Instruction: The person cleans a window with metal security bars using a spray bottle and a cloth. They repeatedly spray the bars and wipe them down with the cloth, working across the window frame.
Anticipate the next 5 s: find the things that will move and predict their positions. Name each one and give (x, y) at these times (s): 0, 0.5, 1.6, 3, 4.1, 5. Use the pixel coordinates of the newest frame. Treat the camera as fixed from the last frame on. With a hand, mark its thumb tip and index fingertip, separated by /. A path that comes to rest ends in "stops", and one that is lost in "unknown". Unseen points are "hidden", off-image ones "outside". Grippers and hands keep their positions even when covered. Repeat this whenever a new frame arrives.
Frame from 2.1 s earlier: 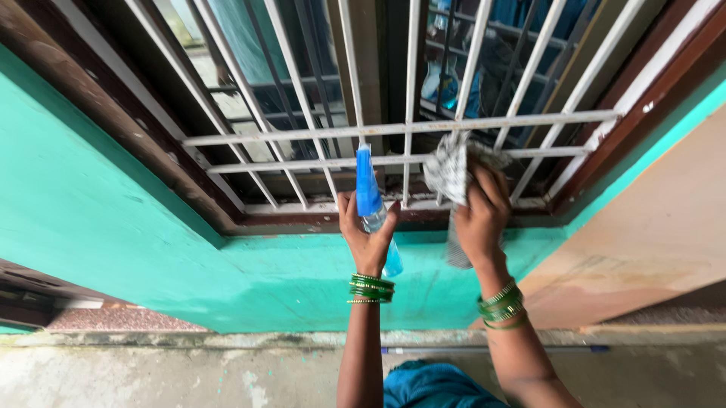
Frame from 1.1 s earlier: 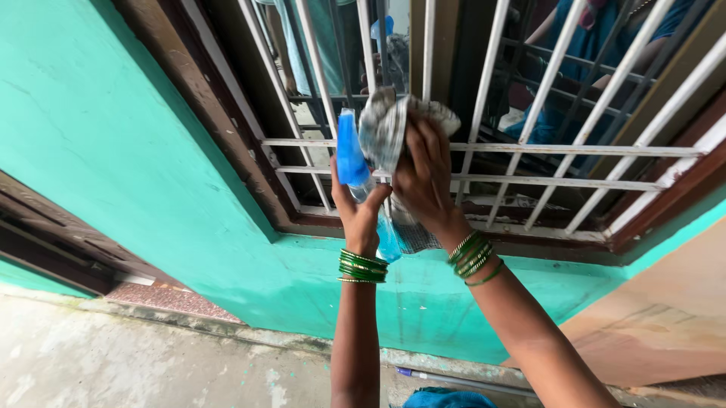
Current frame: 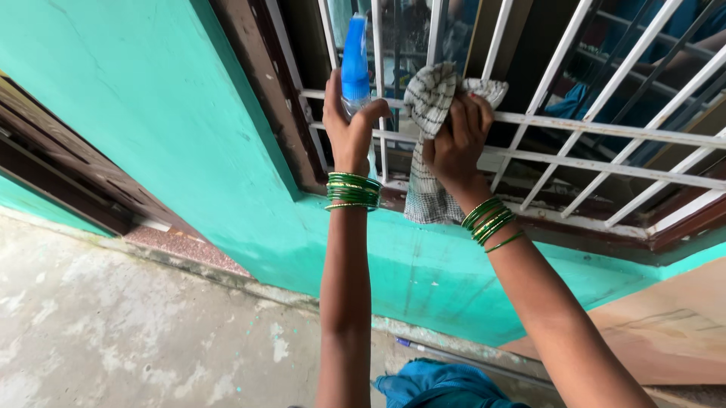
spray bottle with blue nozzle: (356, 100) (369, 171) (347, 180) (343, 180) (338, 187) (337, 184)
white checked cloth: (431, 119) (433, 122) (399, 112) (400, 32) (406, 6) (369, 40)
left hand: (378, 107)/(353, 71) (390, 178)/(360, 143) (371, 182)/(347, 143) (361, 188)/(343, 155) (354, 193)/(340, 159) (352, 192)/(341, 158)
right hand: (431, 127)/(431, 108) (431, 124)/(431, 109) (396, 71)/(397, 76) (421, 46)/(423, 43) (372, 13)/outside outside/(403, 20)

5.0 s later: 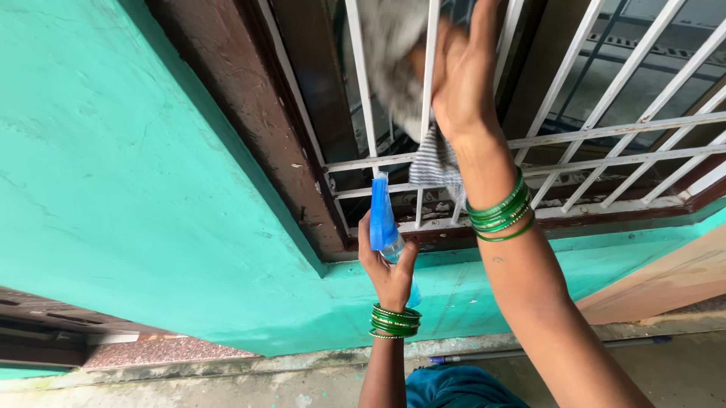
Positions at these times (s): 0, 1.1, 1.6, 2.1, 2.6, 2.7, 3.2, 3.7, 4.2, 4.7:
spray bottle with blue nozzle: (388, 239) (392, 239) (393, 243) (393, 245) (390, 249) (389, 249) (387, 252) (373, 260) (313, 262) (337, 258)
white checked cloth: (403, 79) (413, 118) (449, 133) (402, 118) (403, 126) (399, 125) (415, 58) (480, 71) (326, 135) (368, 125)
left hand: (410, 243)/(380, 209) (414, 241)/(385, 209) (417, 243)/(385, 211) (417, 247)/(385, 213) (415, 250)/(384, 218) (413, 250)/(381, 219) (412, 249)/(380, 221) (398, 258)/(363, 231) (352, 259)/(309, 247) (364, 246)/(321, 229)
right hand: (494, 11)/(436, 51) (435, 40)/(408, 62) outside/(437, 1) (408, 58)/(394, 78) (425, 46)/(414, 55) (423, 46)/(416, 58) (429, 45)/outside (433, 89)/(489, 35) (347, 28)/outside (356, 133)/(383, 106)

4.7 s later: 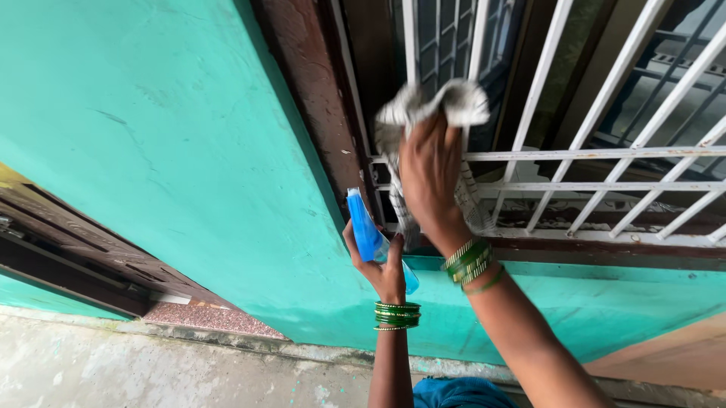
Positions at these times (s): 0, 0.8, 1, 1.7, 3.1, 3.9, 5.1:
spray bottle with blue nozzle: (373, 244) (394, 235) (391, 237) (379, 241) (385, 246) (387, 252) (384, 254)
white checked cloth: (417, 125) (430, 62) (418, 110) (389, 105) (460, 177) (431, 176) (469, 197)
left hand: (399, 236)/(362, 215) (420, 231)/(385, 206) (417, 232)/(375, 208) (399, 233)/(358, 214) (409, 241)/(378, 225) (410, 244)/(382, 232) (408, 246)/(381, 234)
right hand: (405, 131)/(433, 108) (421, 59)/(442, 36) (423, 110)/(439, 87) (391, 62)/(423, 18) (438, 192)/(452, 174) (427, 177)/(427, 173) (472, 169)/(476, 171)

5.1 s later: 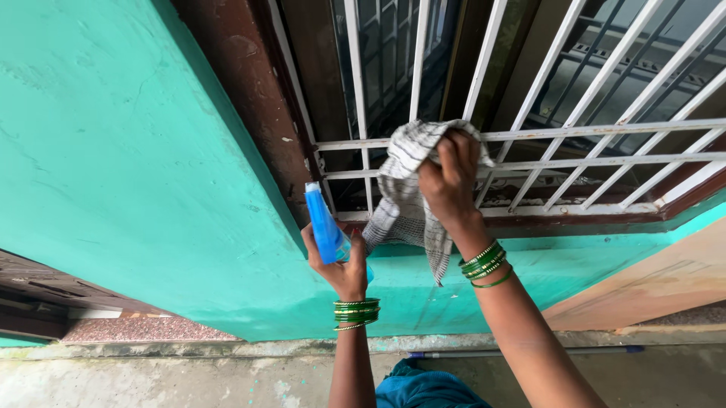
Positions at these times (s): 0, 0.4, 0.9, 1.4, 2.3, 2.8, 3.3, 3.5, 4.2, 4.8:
spray bottle with blue nozzle: (332, 240) (334, 237) (328, 239) (332, 235) (372, 238) (418, 219) (418, 220) (422, 217) (404, 228) (407, 234)
white checked cloth: (412, 176) (405, 198) (393, 204) (394, 196) (470, 163) (499, 166) (515, 52) (485, 69) (443, 100) (426, 131)
left hand: (356, 229)/(328, 220) (358, 229)/(330, 220) (351, 232)/(327, 221) (357, 227)/(332, 218) (398, 236)/(371, 218) (439, 217)/(419, 200) (442, 218)/(417, 206) (444, 218)/(419, 206) (432, 223)/(405, 213) (430, 235)/(409, 222)
right hand: (413, 147)/(417, 150) (398, 193)/(395, 182) (380, 196)/(391, 195) (401, 196)/(392, 186) (452, 162)/(460, 151) (505, 145)/(505, 137) (514, 31)/outside (495, 52)/(552, 7) (443, 100)/(482, 54) (434, 115)/(482, 84)

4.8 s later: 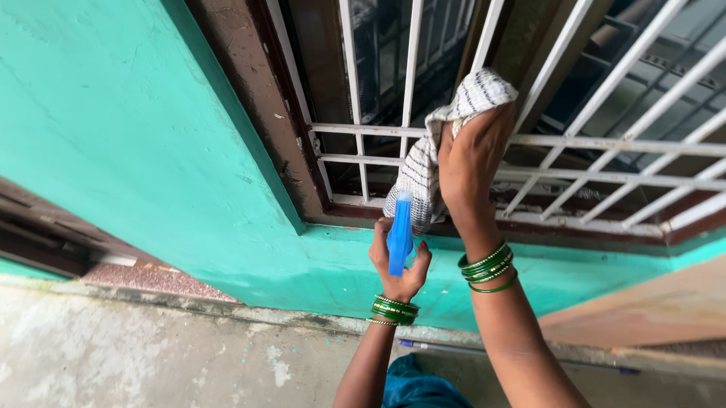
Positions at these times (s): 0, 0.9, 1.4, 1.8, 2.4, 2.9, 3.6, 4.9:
spray bottle with blue nozzle: (399, 238) (317, 227) (313, 228) (316, 231) (311, 232) (315, 237) (316, 240) (324, 235)
white checked cloth: (437, 136) (396, 141) (364, 167) (358, 138) (356, 164) (366, 171) (423, 200) (517, 224)
left hand: (423, 243)/(403, 226) (339, 235)/(320, 211) (336, 236)/(316, 213) (336, 238)/(318, 218) (334, 241)/(316, 219) (339, 244)/(321, 220) (342, 245)/(322, 225) (351, 239)/(327, 216)
right hand: (448, 120)/(502, 95) (418, 116)/(459, 95) (374, 162)/(379, 134) (370, 116)/(384, 91) (362, 167)/(361, 151) (354, 155)/(366, 150) (411, 191)/(415, 181) (523, 194)/(534, 185)

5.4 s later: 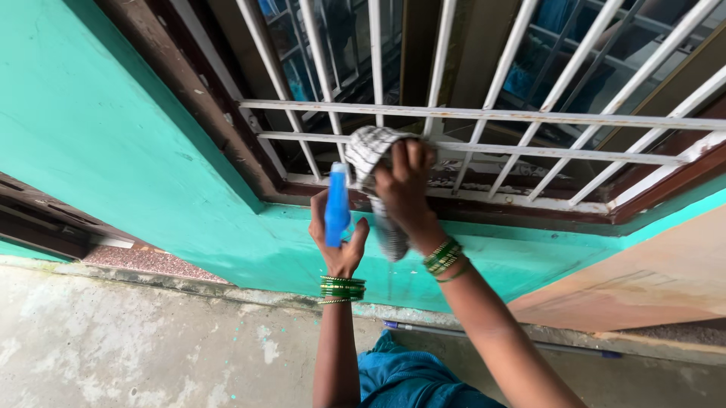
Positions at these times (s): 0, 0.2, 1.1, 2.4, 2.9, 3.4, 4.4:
spray bottle with blue nozzle: (338, 212) (344, 219) (366, 195) (346, 204) (349, 202) (345, 200) (364, 209)
white checked cloth: (374, 164) (373, 162) (450, 172) (381, 134) (455, 152) (494, 180) (465, 194)
left hand: (363, 219)/(338, 193) (371, 223)/(348, 198) (396, 205)/(377, 186) (373, 211)/(361, 191) (374, 208)/(365, 195) (373, 207)/(364, 196) (387, 218)/(368, 196)
right hand: (379, 169)/(379, 164) (382, 164)/(383, 164) (443, 164)/(450, 149) (381, 135)/(377, 117) (435, 133)/(461, 131) (472, 157)/(488, 151) (467, 178)/(469, 165)

